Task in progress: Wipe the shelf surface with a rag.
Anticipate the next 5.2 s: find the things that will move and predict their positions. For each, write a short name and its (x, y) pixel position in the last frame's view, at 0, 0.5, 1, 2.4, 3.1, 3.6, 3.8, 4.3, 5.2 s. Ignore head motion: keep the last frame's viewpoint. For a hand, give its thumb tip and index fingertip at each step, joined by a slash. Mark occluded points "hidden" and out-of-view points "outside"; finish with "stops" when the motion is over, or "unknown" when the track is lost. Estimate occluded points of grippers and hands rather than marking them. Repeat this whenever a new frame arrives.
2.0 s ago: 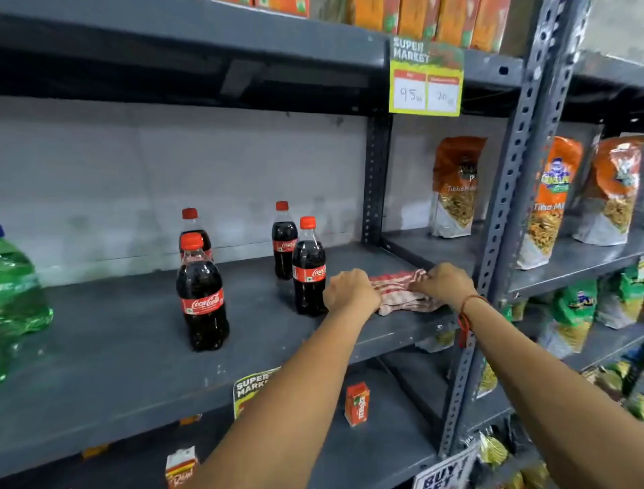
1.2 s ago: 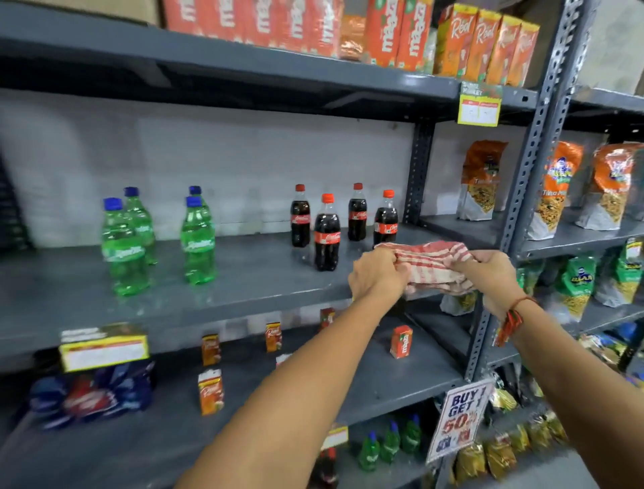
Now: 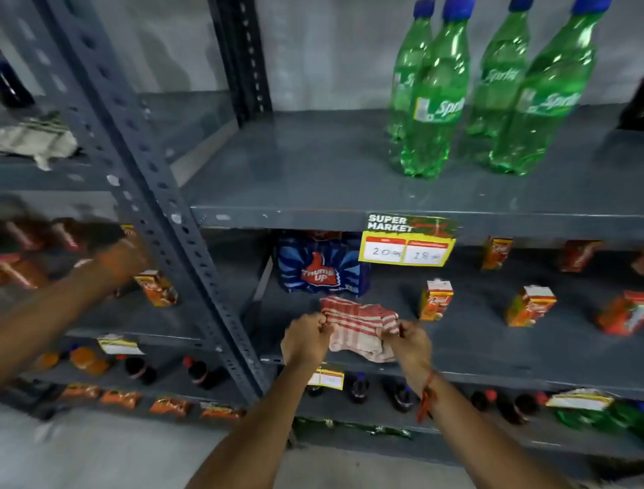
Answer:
red and white striped rag: (358, 328) (357, 330) (355, 324) (403, 338) (392, 343) (492, 359) (495, 352) (520, 362) (632, 376)
left hand: (332, 321)/(323, 332) (331, 319)/(318, 324) (289, 311)/(277, 293) (286, 318)/(279, 292) (349, 326)/(340, 303) (398, 337)/(387, 311) (410, 348)/(404, 322) (474, 357)/(465, 331) (579, 365)/(562, 337)
right hand: (380, 333)/(386, 338) (375, 329)/(389, 305) (339, 336)/(340, 310) (396, 351)/(390, 313) (380, 368)/(373, 330) (488, 375)/(469, 333) (492, 369)/(468, 324) (508, 377)/(493, 343) (622, 396)/(591, 359)

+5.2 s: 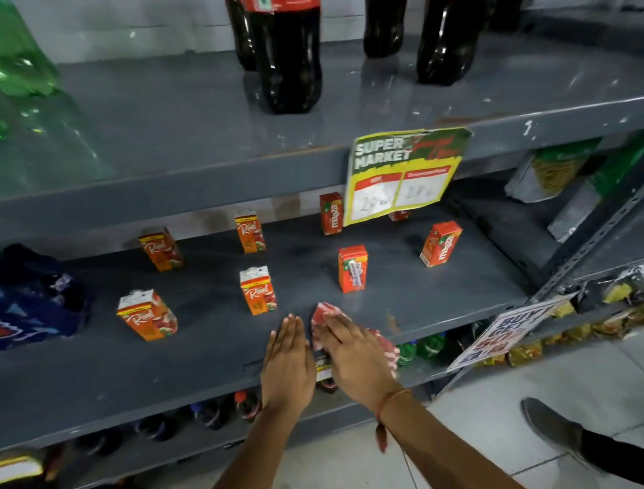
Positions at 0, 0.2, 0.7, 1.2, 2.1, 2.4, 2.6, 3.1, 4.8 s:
red and white striped rag: (347, 336) (372, 325) (470, 306) (567, 334) (454, 227) (430, 204) (433, 208) (474, 247) hidden
left hand: (304, 340)/(294, 314) (317, 325)/(304, 302) (325, 308)/(307, 290) (329, 302)/(311, 283) unknown
right hand: (336, 362)/(316, 329) (358, 346)/(345, 317) (455, 318)/(445, 283) (549, 334)/(526, 305) unknown

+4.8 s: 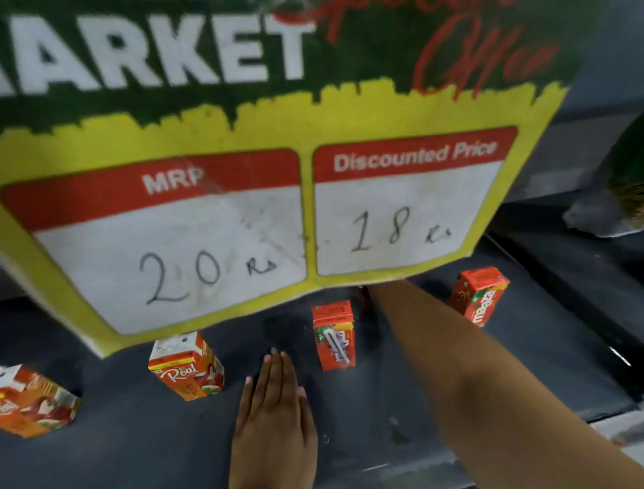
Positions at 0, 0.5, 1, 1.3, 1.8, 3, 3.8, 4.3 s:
red and white striped rag: hidden (378, 275) (437, 380) outside (265, 396) (266, 331) outside (87, 437)
left hand: (300, 392)/(286, 371) (296, 392)/(277, 350) (288, 431)/(275, 382) outside/(186, 458) (129, 447)/(122, 396) (133, 446)/(126, 392) outside outside

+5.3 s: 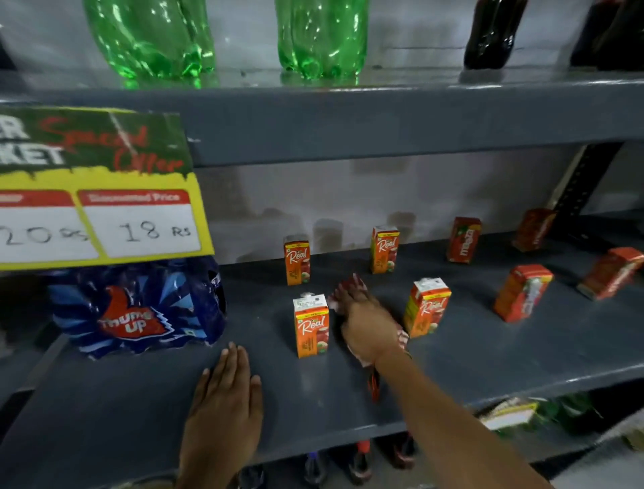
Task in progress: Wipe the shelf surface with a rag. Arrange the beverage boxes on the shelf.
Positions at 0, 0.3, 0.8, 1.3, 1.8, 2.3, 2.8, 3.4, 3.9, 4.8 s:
red and white striped rag: (360, 313) (387, 375) (332, 442) (254, 307) (268, 301) (272, 333) (207, 382) (115, 451) (154, 411) (147, 431)
left hand: (254, 374)/(231, 339) (251, 382)/(232, 348) (160, 408)/(145, 373) (133, 404)/(120, 365) (130, 408)/(120, 367) (139, 409)/(121, 374) outside/(72, 430) outside outside (331, 370)/(278, 327)
right hand: (347, 318)/(335, 288) (382, 407)/(358, 354) (326, 473)/(290, 439) (237, 281)/(231, 269) (249, 303)/(247, 287) (242, 349)/(249, 312) (170, 415)/(160, 368) (81, 469)/(31, 482) (135, 430)/(84, 437) (379, 232)/(366, 216)

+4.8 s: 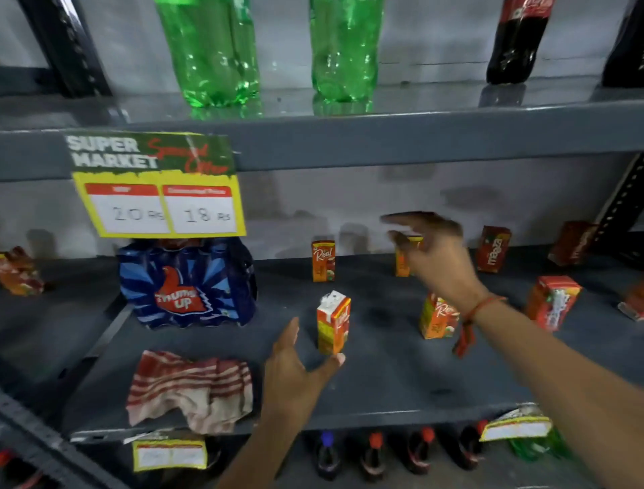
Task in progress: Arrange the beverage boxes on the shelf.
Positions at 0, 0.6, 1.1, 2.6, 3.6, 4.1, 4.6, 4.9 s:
red Maaza juice box with straw: (551, 302) (551, 302) (551, 302) (531, 310) stops
left hand: (342, 356)/(299, 314) (346, 345)/(335, 329) (348, 341)/(341, 323) (453, 332)/(437, 321) (490, 298)/(479, 282) (491, 301)/(477, 283) (506, 327)/(493, 308) (469, 377)/(448, 339)
right hand: (394, 234)/(383, 218) (414, 258)/(412, 232) (412, 251)/(408, 233) (551, 334)/(538, 311) (488, 270)/(485, 253) (486, 269)/(479, 250) (565, 267)/(572, 248) (574, 302)/(589, 267)

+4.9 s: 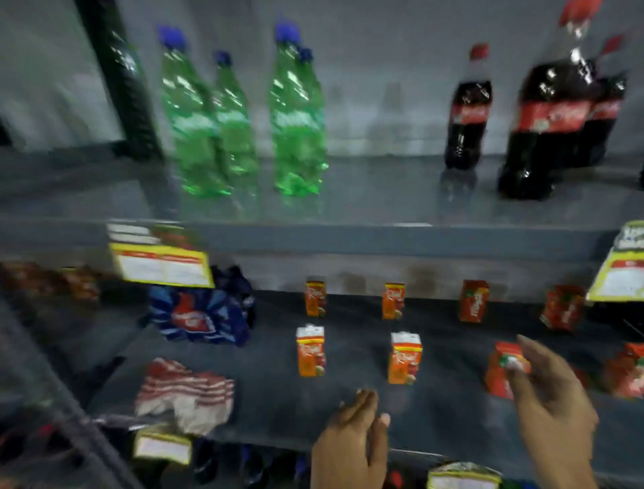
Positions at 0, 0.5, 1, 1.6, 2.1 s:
red and white striped rag: (186, 395) (211, 393) (214, 408) (250, 406) (557, 368)
left hand: (390, 418)/(384, 384) (121, 400)/(124, 413) (158, 376)/(152, 385) (160, 402)/(158, 412) (556, 364)/(553, 374)
right hand: (504, 366)/(516, 337) (244, 394)/(248, 386) (187, 389)/(205, 395) (225, 422)/(233, 422) outside

